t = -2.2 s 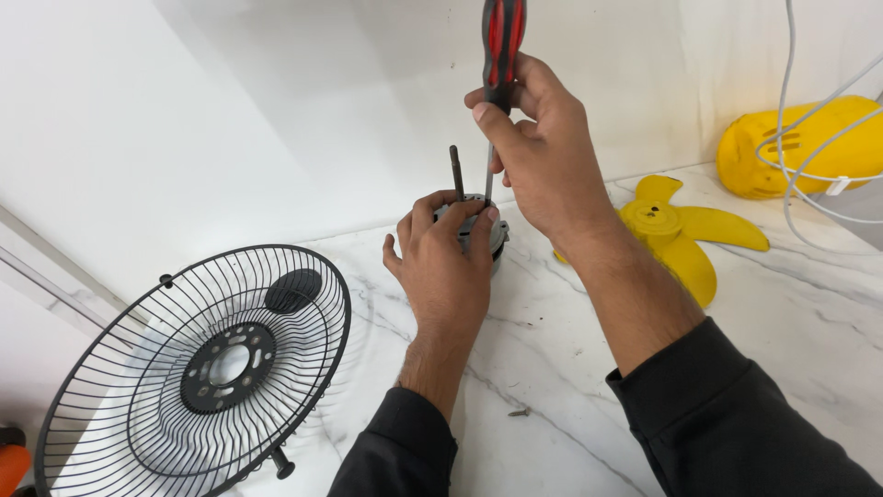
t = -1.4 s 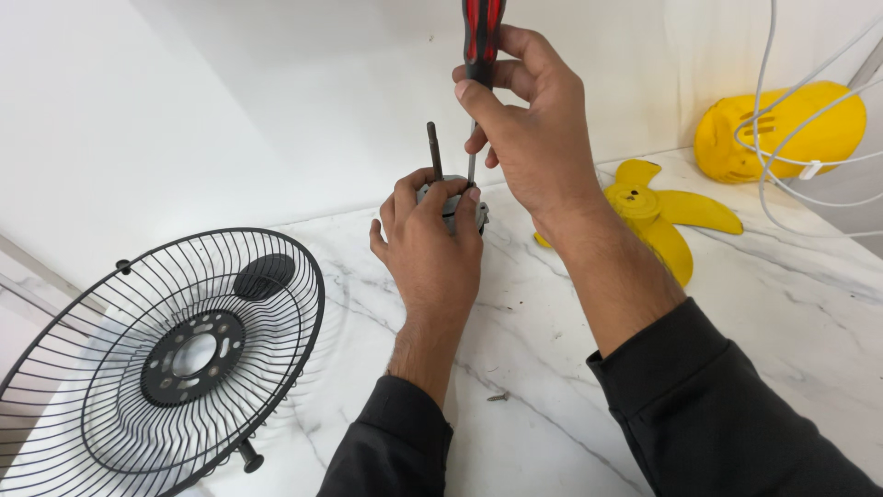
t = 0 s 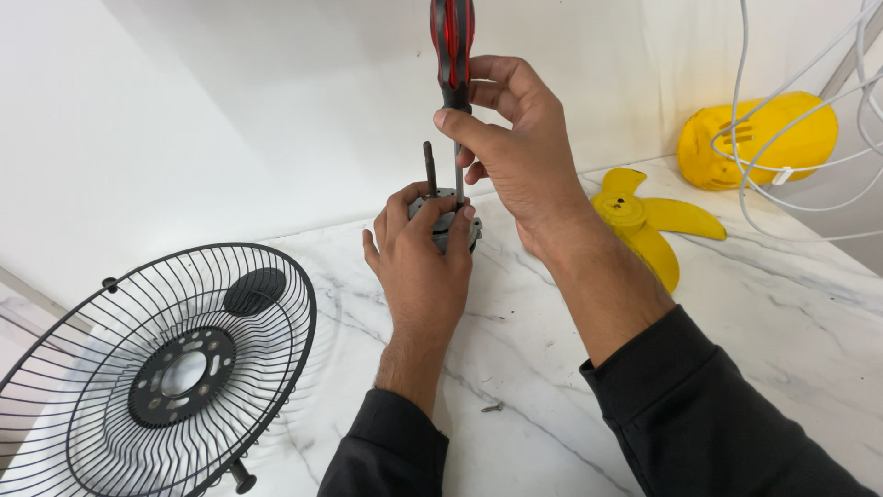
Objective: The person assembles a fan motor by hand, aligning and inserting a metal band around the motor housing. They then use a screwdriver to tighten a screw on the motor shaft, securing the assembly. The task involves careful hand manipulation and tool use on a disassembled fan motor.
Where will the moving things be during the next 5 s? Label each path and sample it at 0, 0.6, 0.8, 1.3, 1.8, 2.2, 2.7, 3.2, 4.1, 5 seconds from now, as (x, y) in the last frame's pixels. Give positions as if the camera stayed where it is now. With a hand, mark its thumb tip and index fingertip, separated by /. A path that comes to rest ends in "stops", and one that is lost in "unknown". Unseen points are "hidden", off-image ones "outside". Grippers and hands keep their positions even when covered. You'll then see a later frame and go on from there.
red and black screwdriver: (455, 86) (442, 89) (444, 91) (455, 90) (447, 97) (447, 100) (438, 101) (443, 97) (452, 100) (458, 105)
left hand: (467, 214)/(459, 210) (472, 219)/(455, 213) (468, 220)/(456, 217) (473, 215)/(461, 228) (465, 219)/(456, 233) (468, 221)/(449, 231) (464, 219)/(452, 230) (457, 218)/(445, 228) (465, 214)/(440, 229) (477, 217)/(461, 223)
right hand: (441, 121)/(457, 81) (427, 127)/(448, 84) (427, 118)/(444, 85) (435, 120)/(450, 85) (431, 126)/(441, 90) (433, 118)/(445, 90) (428, 128)/(435, 96) (436, 116)/(434, 99) (440, 113)/(441, 101) (445, 123)/(444, 109)

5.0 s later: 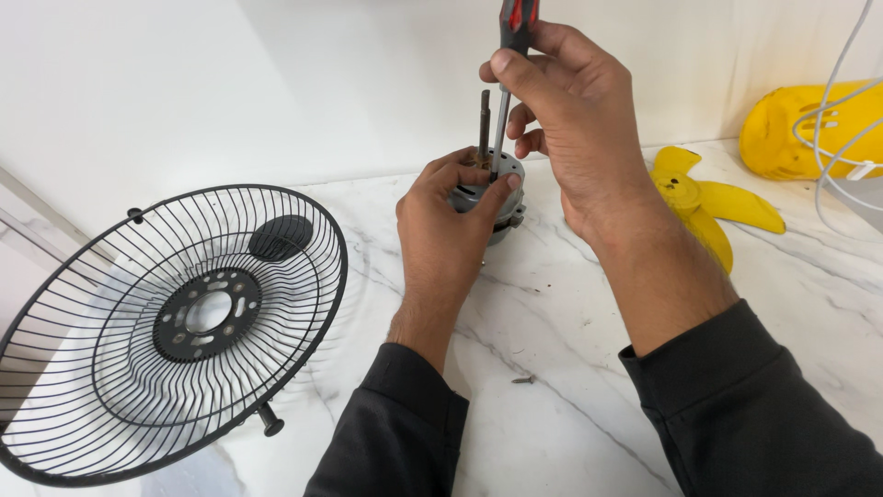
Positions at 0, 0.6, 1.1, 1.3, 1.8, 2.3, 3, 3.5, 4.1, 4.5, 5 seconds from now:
red and black screwdriver: (513, 47) (513, 41) (509, 44) (510, 44) (511, 41) (495, 41) (508, 41) (511, 37) (488, 30) (489, 27) (501, 27)
right hand: (498, 66)/(495, 52) (500, 63)/(498, 54) (495, 66)/(495, 52) (495, 68)/(501, 50) (495, 66)/(504, 44) (478, 71)/(486, 46) (490, 64)/(497, 47) (506, 55)/(503, 35) (485, 65)/(480, 56) (479, 76)/(484, 54) (480, 80)/(494, 52)

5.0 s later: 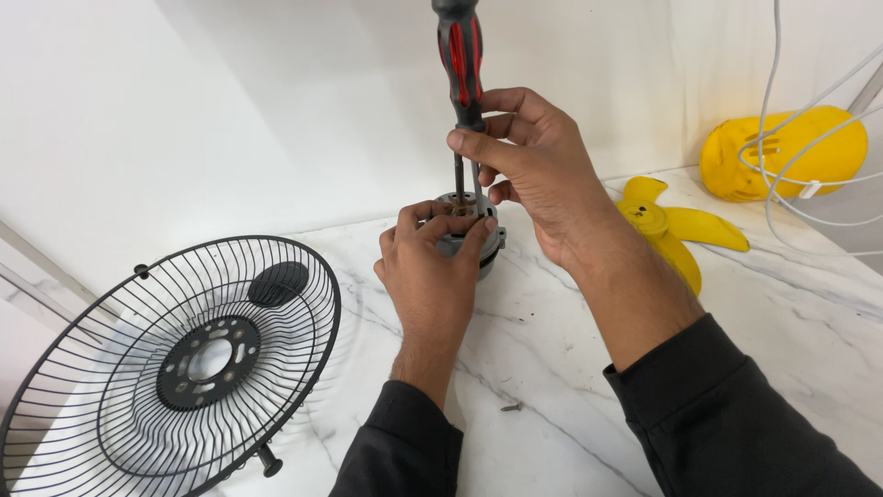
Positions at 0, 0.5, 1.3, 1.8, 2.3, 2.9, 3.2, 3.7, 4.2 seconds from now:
red and black screwdriver: (466, 97) (490, 85) (503, 92) (500, 90) (502, 85) (506, 86) (507, 86) (502, 87) (509, 84)
left hand: (492, 227)/(476, 231) (485, 225)/(472, 227) (491, 226)/(481, 226) (494, 226)/(483, 217) (487, 223)/(480, 220) (491, 225)/(479, 214) (487, 224)/(480, 213) stops
right hand: (451, 142)/(463, 116) (473, 117)/(477, 124) (481, 129)/(487, 123) (485, 132)/(489, 115) (490, 124)/(486, 114) (491, 124)/(492, 113) (495, 120)/(490, 112) (486, 125)/(486, 106) (493, 120)/(498, 93)

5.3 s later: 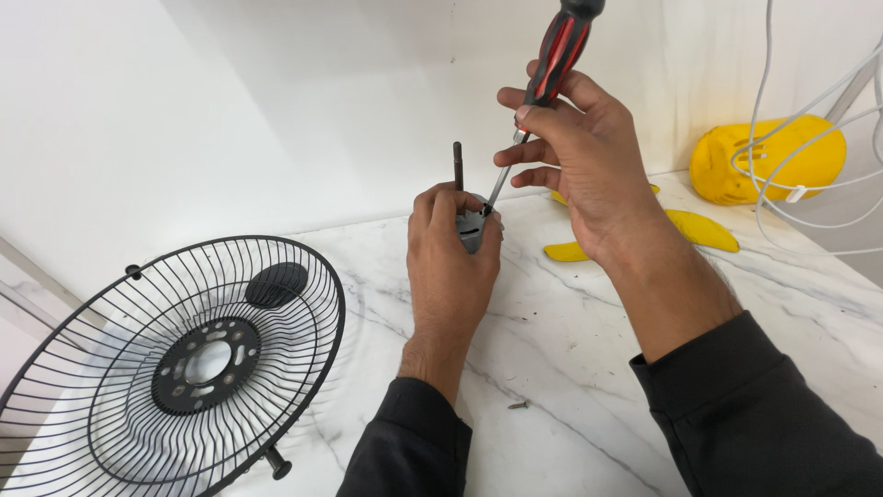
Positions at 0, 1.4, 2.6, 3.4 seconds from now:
red and black screwdriver: (544, 88) (512, 87) (504, 92) (527, 92)
left hand: (492, 221)/(472, 209) (502, 223)/(484, 220) stops
right hand: (525, 116)/(527, 71) (498, 117)/(504, 85) (489, 121)/(494, 92) (504, 110)/(512, 91)

